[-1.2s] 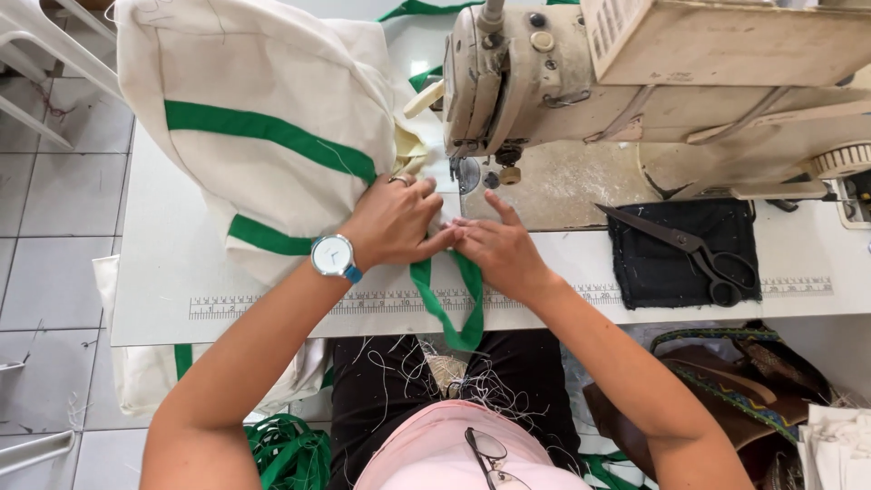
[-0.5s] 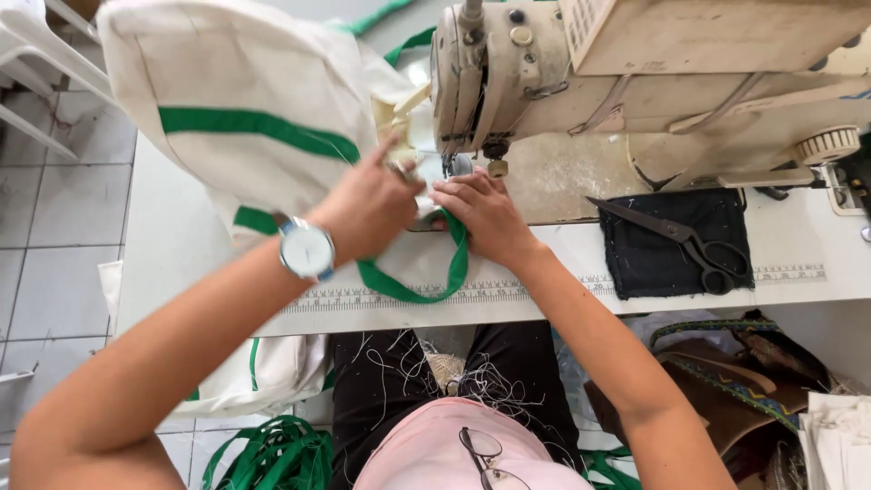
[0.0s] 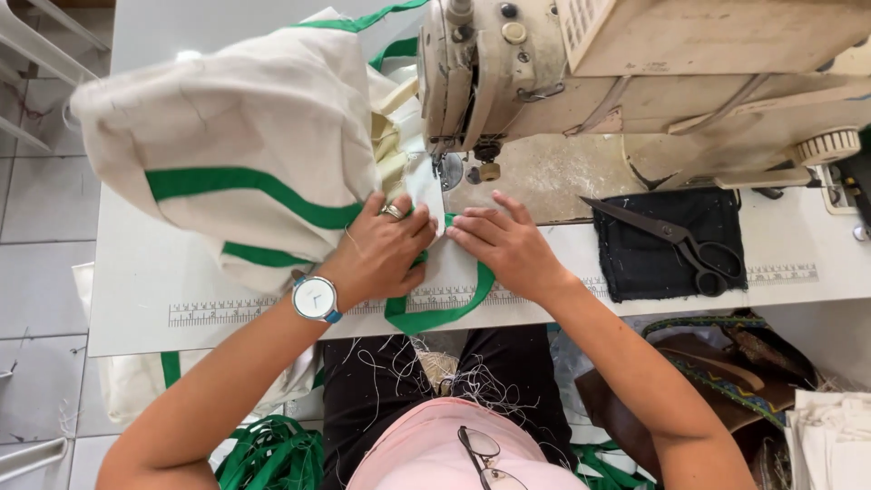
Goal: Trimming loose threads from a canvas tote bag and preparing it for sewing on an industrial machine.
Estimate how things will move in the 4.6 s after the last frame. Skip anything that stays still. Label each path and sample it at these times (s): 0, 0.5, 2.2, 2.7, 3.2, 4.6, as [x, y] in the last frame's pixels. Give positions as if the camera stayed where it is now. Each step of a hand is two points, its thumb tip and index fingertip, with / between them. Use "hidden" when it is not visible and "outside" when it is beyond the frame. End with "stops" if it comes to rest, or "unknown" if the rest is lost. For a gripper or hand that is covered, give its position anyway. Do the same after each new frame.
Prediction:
white canvas tote bag with green straps: [252, 163] [244, 146] [244, 120] [196, 144] [175, 178] [173, 191]
black metal scissors: [678, 238] [678, 238] [678, 238] [678, 238] [678, 238] [488, 292]
left hand: [422, 267]/[428, 230] [430, 249]/[438, 216] [422, 209]/[418, 184] [386, 235]/[365, 224] [367, 234]/[372, 237] [348, 251]/[350, 244]
right hand: [463, 240]/[452, 233] [468, 208]/[460, 210] unknown

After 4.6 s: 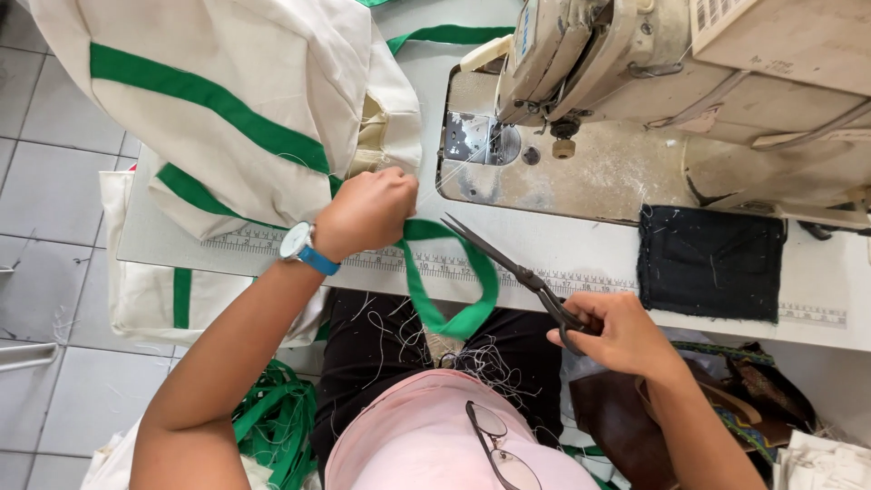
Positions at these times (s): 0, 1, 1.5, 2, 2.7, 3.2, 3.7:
white canvas tote bag with green straps: [238, 116] [245, 113] [246, 106] [237, 81] [280, 85] stops
black metal scissors: [531, 280] [514, 254] [724, 236] [718, 231] [731, 236] stops
left hand: [395, 214]/[398, 207] [403, 203]/[405, 199] [486, 227]/[489, 210] [436, 127]/[437, 96] unknown
right hand: [560, 336]/[567, 331] [569, 290]/[559, 294] [743, 293]/[742, 281] [736, 295]/[748, 269] [533, 268]/[536, 268] stops

